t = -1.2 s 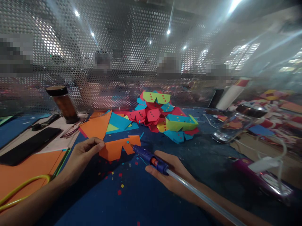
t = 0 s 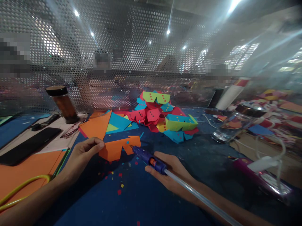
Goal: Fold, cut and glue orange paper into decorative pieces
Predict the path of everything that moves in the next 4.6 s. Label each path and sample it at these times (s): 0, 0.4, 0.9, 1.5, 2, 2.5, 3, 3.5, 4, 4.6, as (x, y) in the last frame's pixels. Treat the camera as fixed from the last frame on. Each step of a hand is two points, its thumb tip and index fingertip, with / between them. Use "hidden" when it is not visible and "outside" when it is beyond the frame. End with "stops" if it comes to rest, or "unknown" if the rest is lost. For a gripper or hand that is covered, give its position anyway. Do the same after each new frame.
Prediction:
orange folded paper cutout: (119, 147) (119, 147) (119, 147) (119, 146) (114, 140) (113, 138) (113, 139) (114, 140) (117, 144) (120, 148)
blue hot glue gun: (152, 161) (152, 161) (152, 162) (154, 159) (157, 152) (157, 158) (156, 159) (156, 157) (159, 156) (158, 160)
left hand: (105, 143)/(103, 149) (105, 143)/(103, 149) (105, 143)/(103, 149) (105, 143)/(102, 148) (101, 140)/(99, 143) (99, 138)/(98, 141) (100, 139)/(98, 142) (101, 139)/(99, 144) (103, 142)/(102, 146) (105, 143)/(103, 148)
right hand: (147, 167)/(160, 171) (147, 167)/(160, 170) (146, 167)/(160, 172) (147, 166)/(159, 171) (150, 162)/(153, 165) (157, 171)/(162, 172) (156, 170)/(163, 171) (155, 168)/(158, 169) (155, 166)/(155, 164) (152, 168)/(166, 169)

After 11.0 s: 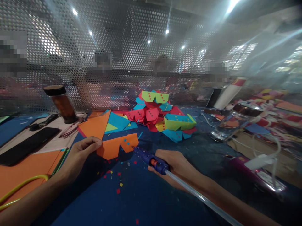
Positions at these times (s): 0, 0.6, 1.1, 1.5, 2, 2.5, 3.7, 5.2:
orange folded paper cutout: (117, 145) (117, 144) (117, 144) (114, 141) (110, 135) (111, 136) (113, 139) (115, 142)
blue hot glue gun: (153, 161) (154, 161) (156, 157) (156, 155) (150, 153) (145, 154) (154, 155) (153, 163)
left hand: (103, 142)/(100, 147) (103, 142)/(100, 146) (103, 141)/(100, 146) (101, 139)/(99, 144) (96, 136)/(96, 140) (98, 137)/(96, 141) (99, 139)/(98, 143) (101, 140)/(100, 145)
right hand: (153, 166)/(162, 168) (151, 165)/(163, 169) (151, 164)/(162, 167) (149, 163)/(161, 166) (147, 162)/(150, 162) (142, 162)/(148, 165) (147, 161)/(157, 166) (151, 166)/(153, 166)

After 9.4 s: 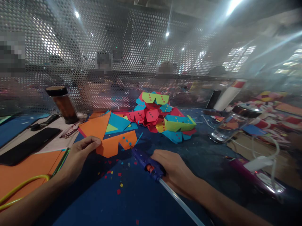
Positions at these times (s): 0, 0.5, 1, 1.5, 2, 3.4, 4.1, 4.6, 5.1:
orange folded paper cutout: (117, 143) (116, 143) (117, 143) (116, 142) (117, 142) (120, 143) (121, 145) (123, 145) (124, 146)
blue hot glue gun: (150, 166) (150, 164) (150, 163) (151, 165) (149, 166) (145, 171) (135, 174) (139, 170) (137, 169)
left hand: (102, 141)/(101, 146) (102, 141)/(100, 146) (102, 141)/(101, 146) (102, 141)/(101, 146) (102, 140)/(100, 146) (105, 143)/(105, 146) (108, 145)/(109, 149) stops
right hand: (149, 165)/(152, 167) (151, 163)/(153, 166) (151, 162)/(153, 166) (152, 163)/(154, 167) (150, 164)/(153, 167) (146, 170)/(148, 175) (137, 173)/(139, 175) (139, 173)/(142, 173) (135, 173)/(141, 173)

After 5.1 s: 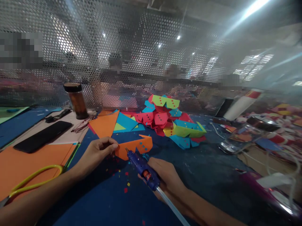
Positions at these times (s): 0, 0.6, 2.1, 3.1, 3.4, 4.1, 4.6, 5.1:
orange folded paper cutout: (134, 146) (135, 148) (135, 148) (123, 132) (122, 132) (124, 135) stops
blue hot glue gun: (144, 171) (144, 170) (145, 171) (161, 156) (165, 148) (164, 156) (162, 158) (161, 158)
left hand: (121, 144)/(119, 148) (121, 145)/(119, 150) (120, 145)/(118, 150) (109, 135)/(108, 138) (109, 135)/(108, 138) (111, 137)/(109, 140) stops
right hand: (143, 175)/(149, 176) (144, 174)/(150, 177) (144, 175)/(152, 177) (154, 162)/(156, 163) (159, 156)/(163, 162) (162, 166)/(168, 170) (160, 167)/(169, 172) (159, 167)/(167, 172)

